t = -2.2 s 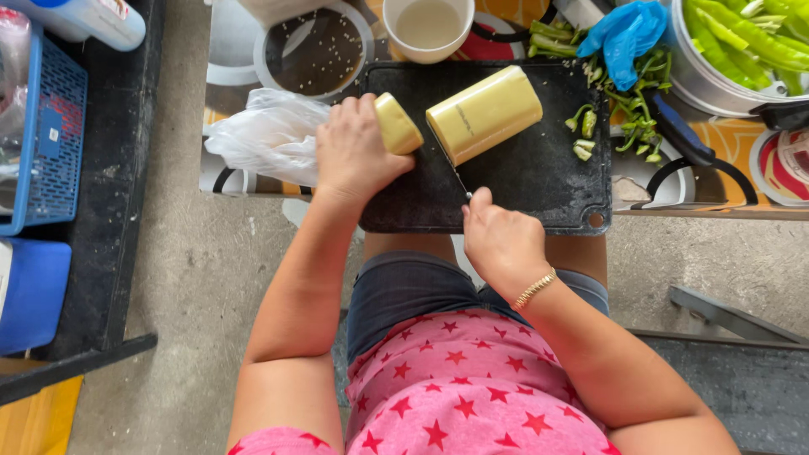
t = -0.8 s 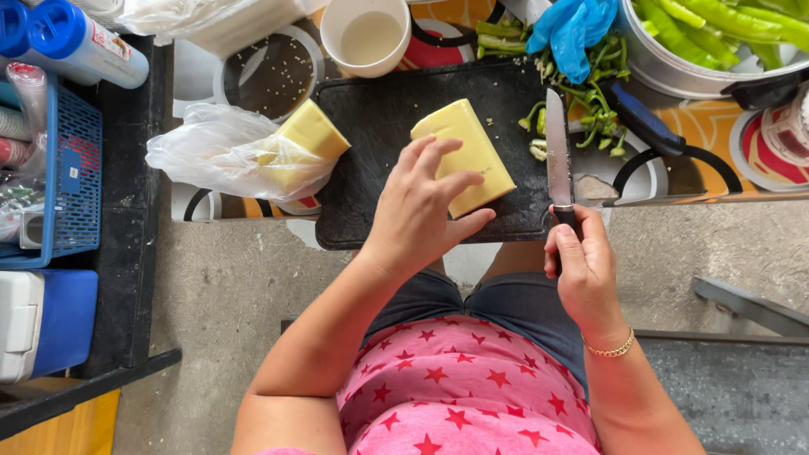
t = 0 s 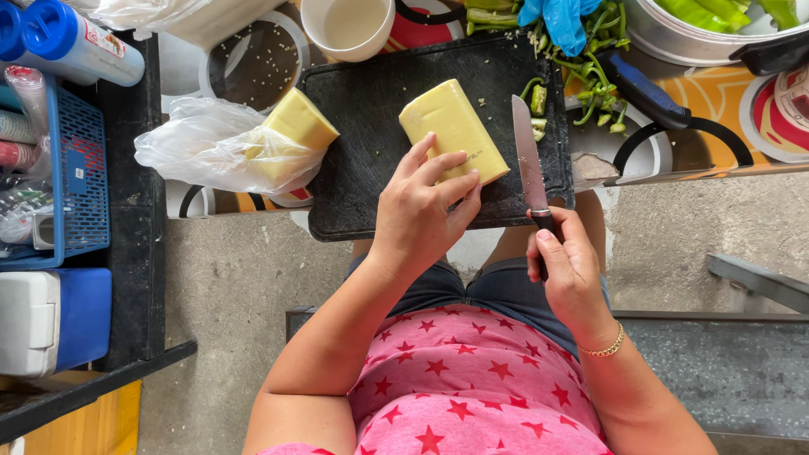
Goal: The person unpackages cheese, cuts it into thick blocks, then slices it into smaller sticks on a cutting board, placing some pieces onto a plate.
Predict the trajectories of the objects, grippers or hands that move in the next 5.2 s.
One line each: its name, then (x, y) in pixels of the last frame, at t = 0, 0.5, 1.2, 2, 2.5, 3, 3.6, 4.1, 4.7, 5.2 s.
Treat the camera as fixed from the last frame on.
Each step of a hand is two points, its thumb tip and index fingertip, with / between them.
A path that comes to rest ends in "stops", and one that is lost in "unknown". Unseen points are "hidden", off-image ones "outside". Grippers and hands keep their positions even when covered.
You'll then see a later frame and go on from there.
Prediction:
small serrated knife with black handle: (533, 190) (529, 200) (518, 206) (498, 221) (493, 212) (493, 212) (492, 205) (545, 205) (540, 223) (564, 236)
right hand: (544, 233)/(533, 217) (541, 242)/(527, 227) (526, 243)/(517, 235) (499, 253)/(503, 247) (493, 243)/(498, 236) (492, 244)/(497, 238) (491, 234)/(498, 229) (537, 239)/(539, 237) (540, 258)/(545, 248) (580, 261)/(599, 242)

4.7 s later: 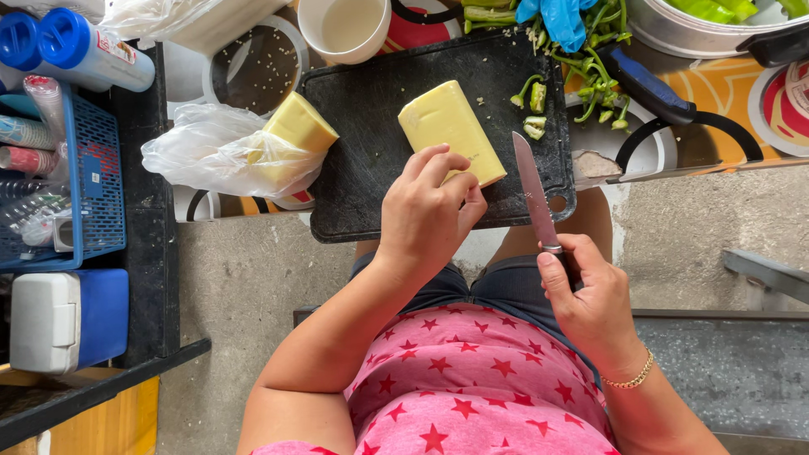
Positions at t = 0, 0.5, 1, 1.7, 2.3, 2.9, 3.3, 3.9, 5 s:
yellow cheese block: (451, 133) (451, 128) (451, 127) (454, 141) (448, 142) (446, 153) (445, 151) (444, 143) (449, 150)
small serrated knife with black handle: (542, 221) (566, 234) (556, 233) (556, 193) (484, 132) (437, 92) (430, 97) (452, 90) (441, 104)
left hand: (472, 188)/(469, 185) (472, 183)/(465, 174) (470, 180)/(466, 175) (414, 107)/(414, 96) (415, 101)/(415, 94) (424, 97)/(416, 92) (425, 96)/(415, 91) (415, 103)/(417, 87) (428, 107)/(419, 98)
right hand: (541, 256)/(547, 246) (583, 259)/(602, 240) (576, 257)/(592, 235) (564, 225)/(569, 202) (495, 168)/(504, 146) (447, 119)/(446, 91) (444, 123)/(443, 91) (465, 121)/(467, 87) (454, 134)/(454, 98)

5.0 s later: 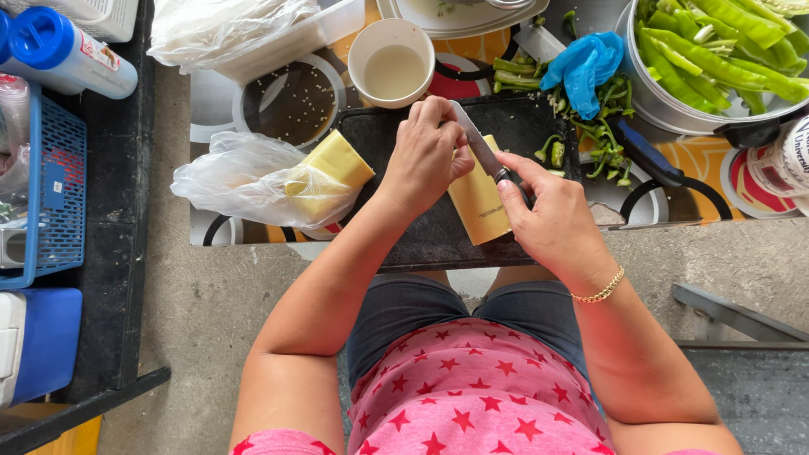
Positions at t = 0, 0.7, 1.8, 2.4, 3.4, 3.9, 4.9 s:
small serrated knife with black handle: (488, 159) (502, 134) (455, 130) (462, 127) (480, 139) (506, 115) (533, 100)
left hand: (465, 157)/(457, 149) (459, 154)/(455, 145) (461, 158)/(458, 143) (466, 161)/(462, 148) (465, 155)/(461, 148) (458, 152)/(458, 149) (490, 165)/(498, 143)
right hand: (500, 187)/(498, 155) (509, 167)/(511, 136) (483, 155)/(469, 149) (486, 153)/(474, 153) (492, 165)/(477, 153) (494, 150)/(494, 154) (506, 140)/(508, 148)

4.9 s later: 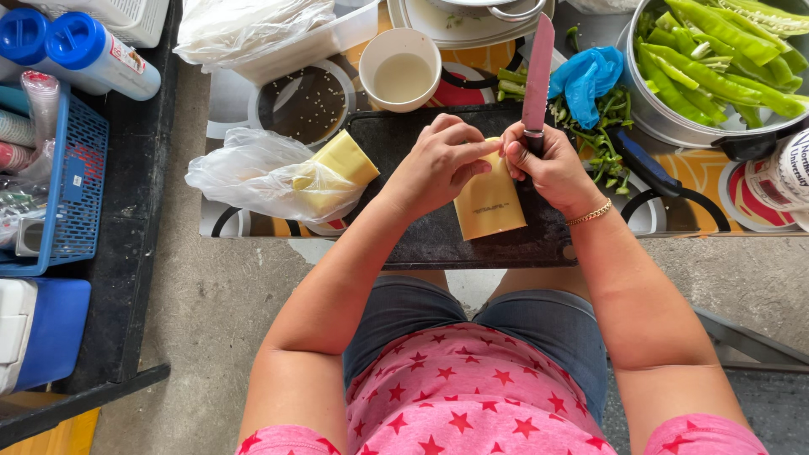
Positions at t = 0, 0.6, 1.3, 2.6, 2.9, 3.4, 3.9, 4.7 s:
small serrated knife with black handle: (533, 107) (543, 109) (489, 134) (514, 170) (496, 164) (493, 169) (525, 145) (492, 159)
clear plastic cheese wrapper: hidden hidden hidden hidden hidden (500, 156) (494, 162) (483, 189)
left hand: (490, 167)/(499, 146) (473, 159)/(491, 143) (472, 144)/(475, 129) (471, 166)/(474, 160) (468, 167)/(474, 154) (470, 166)/(474, 156) (468, 167)/(469, 159) (466, 163)/(467, 154)
right hand: (507, 145)/(509, 152) (511, 146)/(513, 150) (491, 164)/(486, 144) (515, 180)/(523, 179) (496, 175)/(505, 177) (493, 178)/(504, 179) (498, 170)/(505, 149) (509, 176)/(492, 172)

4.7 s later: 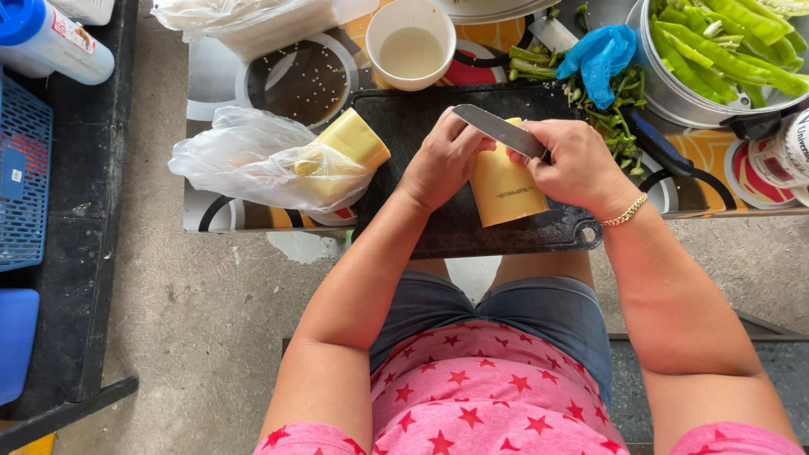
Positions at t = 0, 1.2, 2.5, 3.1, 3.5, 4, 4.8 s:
yellow cheese block: (506, 181) (496, 164) (523, 151) (511, 155) (515, 146) (497, 137) (468, 175)
small serrated knife with black handle: (516, 139) (520, 144) (585, 131) (608, 133) (600, 139) (605, 139) (658, 68)
clear plastic cheese wrapper: (506, 171) (498, 164) (550, 165) (551, 155) (549, 154) (540, 160) (535, 65)
left hand: (486, 144)/(489, 133) (477, 149)/(486, 142) (459, 147)/(473, 128) (536, 140)/(452, 106) (555, 165)/(487, 78) (516, 129)/(465, 76) (497, 189)/(434, 113)
right hand: (533, 156)/(516, 153) (519, 158)/(506, 153) (561, 149)/(559, 150) (578, 143)/(574, 145) (578, 148)/(574, 155) (580, 149)/(577, 154) (653, 93)/(669, 54)

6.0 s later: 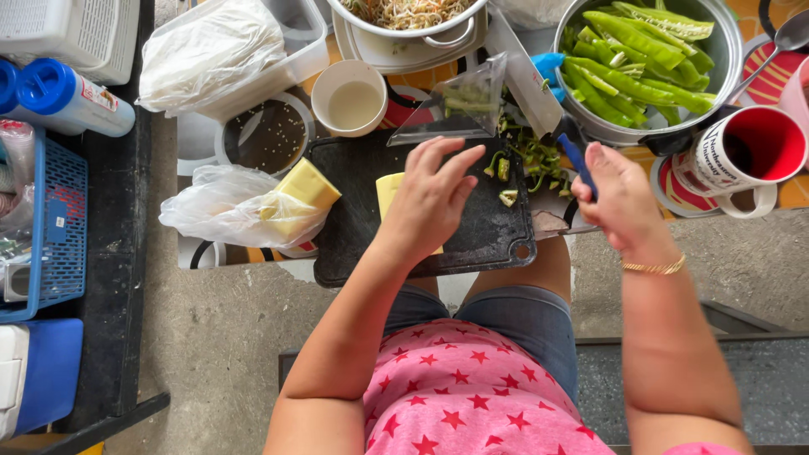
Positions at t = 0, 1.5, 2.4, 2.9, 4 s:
yellow cheese block: (399, 205) (404, 211) (414, 202) stops
cleaver with blue handle: (550, 116) (557, 237) (446, 220) (427, 217) (421, 211)
left hand: (474, 182)/(479, 147) (413, 283)/(413, 169) (431, 257)/(392, 177) (417, 230)/(398, 182) (387, 212)/(375, 173)
right hand: (583, 151)/(570, 145) (547, 309)/(564, 283) (467, 284)/(474, 251) (452, 280)/(458, 249) (447, 272)/(452, 241)

